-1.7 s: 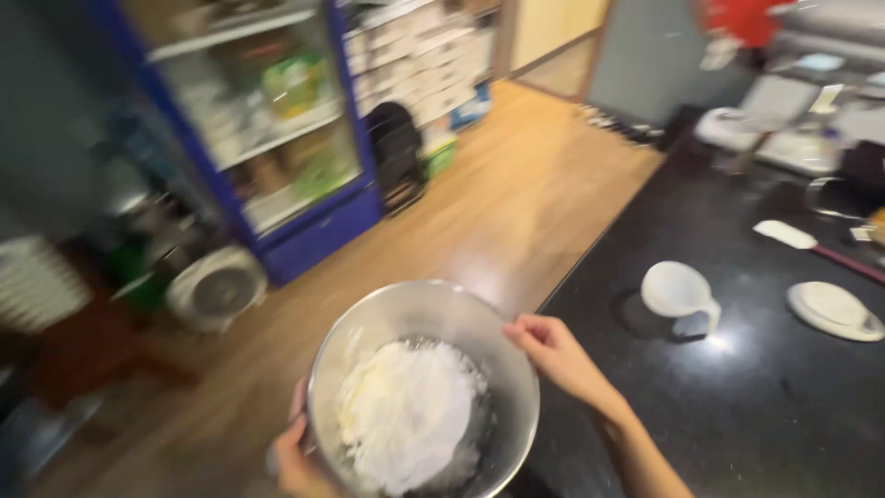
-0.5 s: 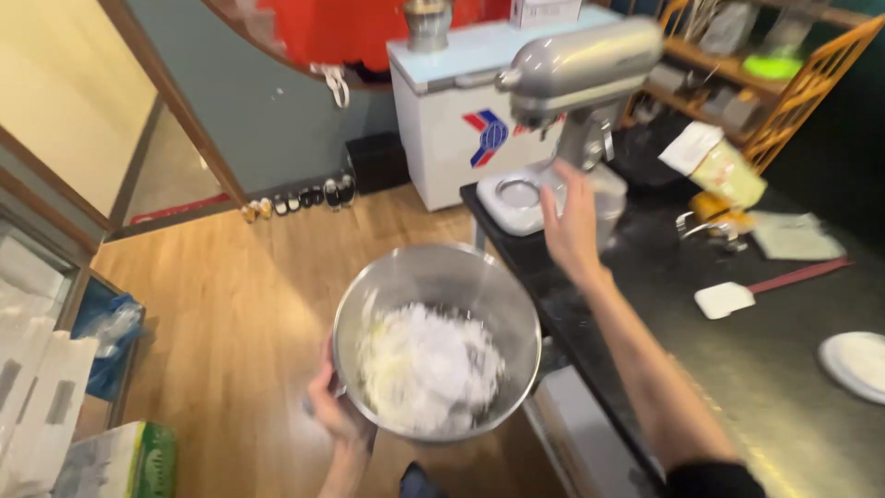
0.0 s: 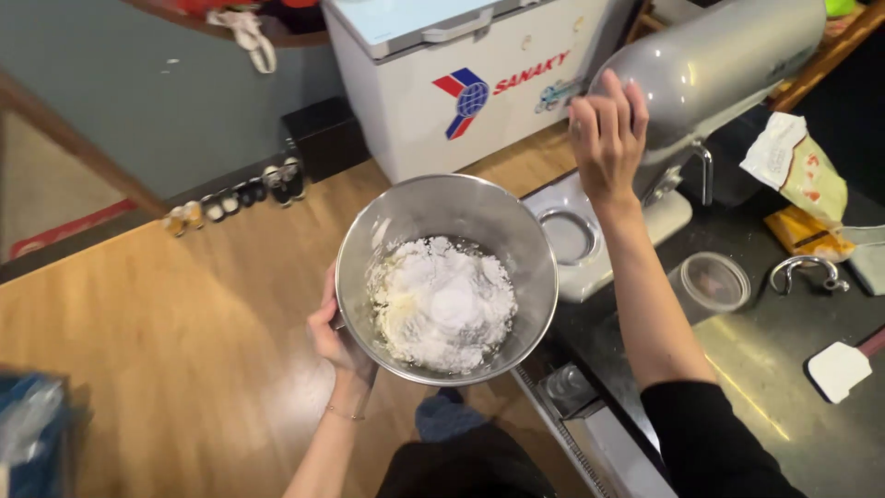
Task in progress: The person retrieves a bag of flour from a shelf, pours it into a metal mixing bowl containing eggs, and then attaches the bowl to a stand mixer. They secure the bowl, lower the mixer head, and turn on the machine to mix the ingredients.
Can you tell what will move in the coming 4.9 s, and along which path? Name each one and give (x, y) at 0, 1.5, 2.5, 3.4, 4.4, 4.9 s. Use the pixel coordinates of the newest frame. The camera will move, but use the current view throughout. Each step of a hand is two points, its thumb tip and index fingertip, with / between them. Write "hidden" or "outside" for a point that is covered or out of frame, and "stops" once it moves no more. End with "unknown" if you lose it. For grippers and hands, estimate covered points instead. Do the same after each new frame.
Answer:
steel mixing bowl: (445, 279) (592, 232) (556, 199) (594, 198) stops
silver stand mixer tilt head: (705, 72) (745, 24) stops
metal dough hook: (808, 273) (808, 273) (768, 293) (767, 198) (603, 197) (603, 190)
left hand: (333, 311)/(346, 261) (606, 135)/(621, 163) (472, 156)/(500, 158) (599, 118)/(612, 135) (651, 165)/(653, 171) (666, 156)/(664, 165)
right hand: (578, 108)/(575, 106) (650, 273)/(639, 283) (817, 289)/(786, 302) (763, 202)/(750, 206) (647, 182)/(633, 190) (655, 167)/(639, 179)

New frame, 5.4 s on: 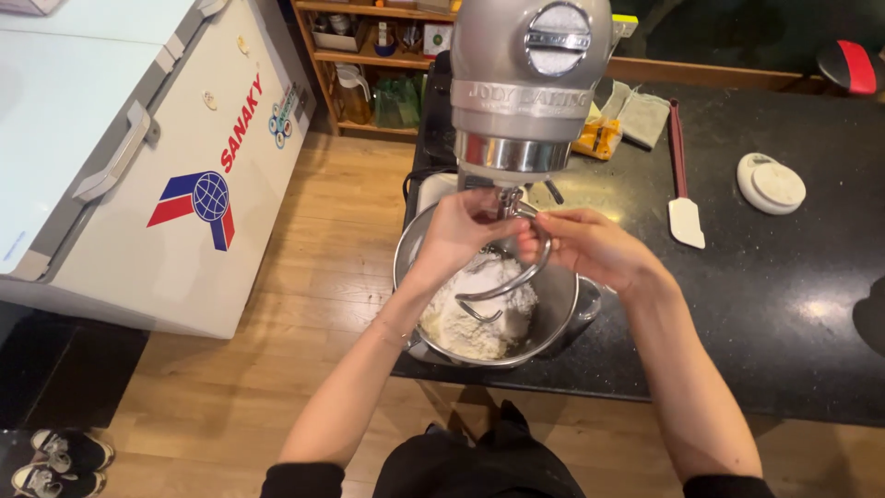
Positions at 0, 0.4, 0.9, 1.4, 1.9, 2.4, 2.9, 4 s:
silver stand mixer tilt head: (528, 76) (528, 76) (532, 129) (520, 146) (518, 147) (527, 167) (528, 179) (507, 170)
metal dough hook: (509, 266) (484, 255) hidden hidden hidden hidden hidden hidden
left hand: (530, 226)/(511, 202) (501, 31)/(481, 14) (561, 216)/(579, 246) (530, 379)/(557, 337) (519, 382)/(544, 339) (519, 415)/(545, 349) (505, 395)/(543, 342) (390, 258)/(388, 242)
right hand: (538, 215)/(520, 228) (538, 246)/(523, 245) (563, 178)/(537, 177) (563, 114)/(563, 159) (543, 171)/(520, 181) (502, 210)/(501, 215) (505, 196)/(503, 185) (574, 226)/(559, 220)

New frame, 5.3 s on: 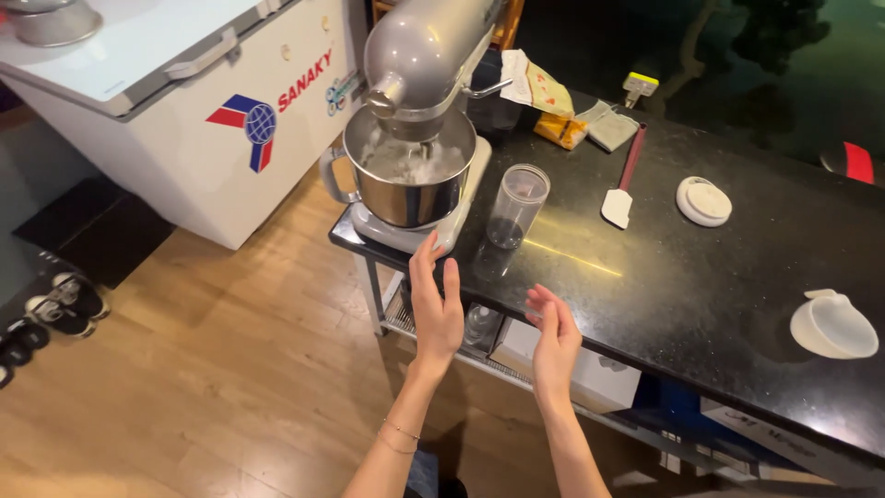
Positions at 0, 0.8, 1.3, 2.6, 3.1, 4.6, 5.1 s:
left hand: (450, 263)/(435, 234) (341, 111)/(334, 105) (344, 94)/(354, 115) (359, 113)/(360, 118) (353, 93)/(358, 117) (342, 111)/(347, 113) (500, 265)/(508, 262)
right hand: (553, 303)/(538, 286) (495, 132)/(497, 127) (477, 111)/(478, 111) (486, 123)/(479, 128) (487, 124)/(479, 124) (493, 135)/(486, 133) (643, 279)/(635, 281)

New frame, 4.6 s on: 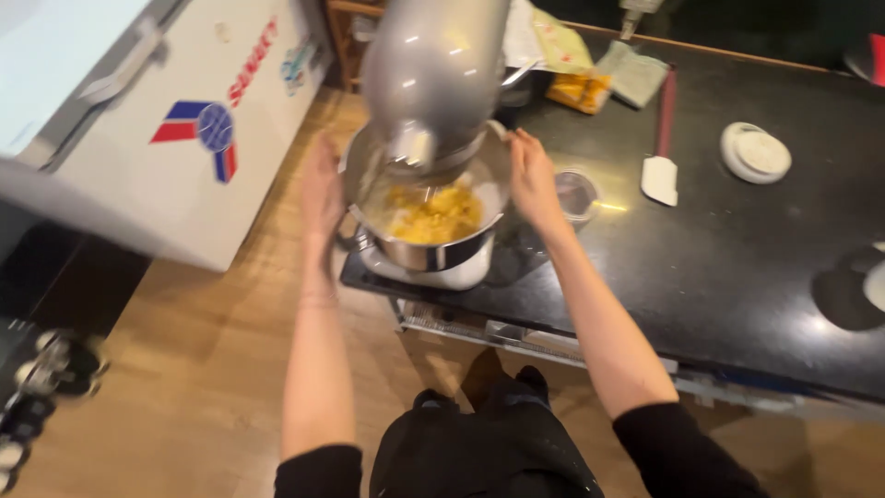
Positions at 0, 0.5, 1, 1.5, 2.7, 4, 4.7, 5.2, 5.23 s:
steel mixing bowl: (429, 205) (428, 185) stops
white plastic measuring cup: (877, 284) (877, 284) outside outside (563, 107) (570, 100) stops
white spatula with maroon handle: (665, 138) (665, 138) (665, 138) (664, 127) (495, 131) (526, 129) stops
grey-green cloth: (633, 75) (633, 75) (633, 75) (633, 75) (633, 75) (652, 236) (616, 160) (652, 130) (652, 130)
left hand: (324, 144)/(329, 138) (555, 305)/(561, 298) (672, 226)/(659, 210) (657, 194)/(636, 175) (546, 168)/(510, 159) (645, 248)/(654, 234) (622, 169)/(623, 151) (667, 173)/(658, 156) (677, 173)/(669, 157)
right hand: (519, 141)/(506, 134) (709, 278)/(697, 279) (865, 273)/outside (866, 268)/outside (563, 115)/(567, 76) (669, 276)/(663, 253) outside outside outside

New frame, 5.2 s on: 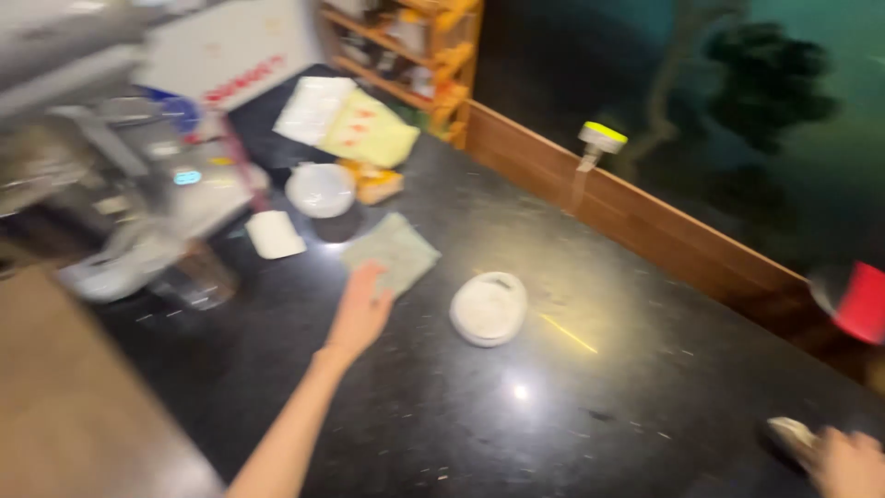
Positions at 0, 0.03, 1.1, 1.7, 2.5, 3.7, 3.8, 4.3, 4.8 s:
steel mixing bowl: (69, 187) (69, 187) (69, 187) (69, 187) (69, 187) (89, 190) (92, 189) (73, 182) (58, 180)
white spatula with maroon handle: (254, 191) (254, 191) (254, 191) (254, 191) (220, 220) (78, 335) (77, 342) (86, 336) (201, 346)
small white clip: (794, 439) (796, 435) (272, 278) hidden hidden hidden hidden hidden hidden
tall clear plastic container: (196, 274) (196, 274) (196, 274) (296, 255) (291, 248) stops
left hand: (387, 294)/(385, 272) (390, 298)/(389, 277) (17, 393)/outside (149, 269)/(160, 254) (120, 291)/(155, 282) (36, 164)/(55, 175) (44, 176)/(58, 173) (32, 202)/(35, 162) (19, 197)/(22, 151)
right hand: (781, 455)/(803, 433) (762, 438)/(786, 421) (192, 277)/(211, 248) (285, 266)/(304, 249) (228, 282)/(242, 290) (135, 351)/(117, 355) (136, 351)/(118, 352) (155, 347)/(134, 354) (236, 347)/(237, 367)

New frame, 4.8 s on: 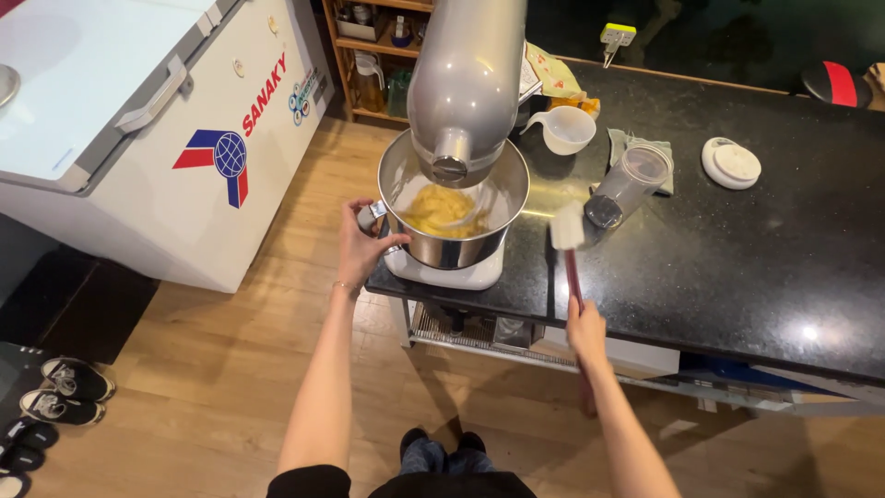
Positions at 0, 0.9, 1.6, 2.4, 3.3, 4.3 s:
white spatula with maroon handle: (575, 297) hidden (588, 280) stops
left hand: (415, 236)/(369, 199) (416, 235)/(373, 198) (347, 182)/(384, 225) (340, 176)/(378, 208) stops
right hand: (568, 296)/(567, 314) (482, 140)/(485, 126) (523, 161)/(518, 165) (524, 163)/(511, 164) stops

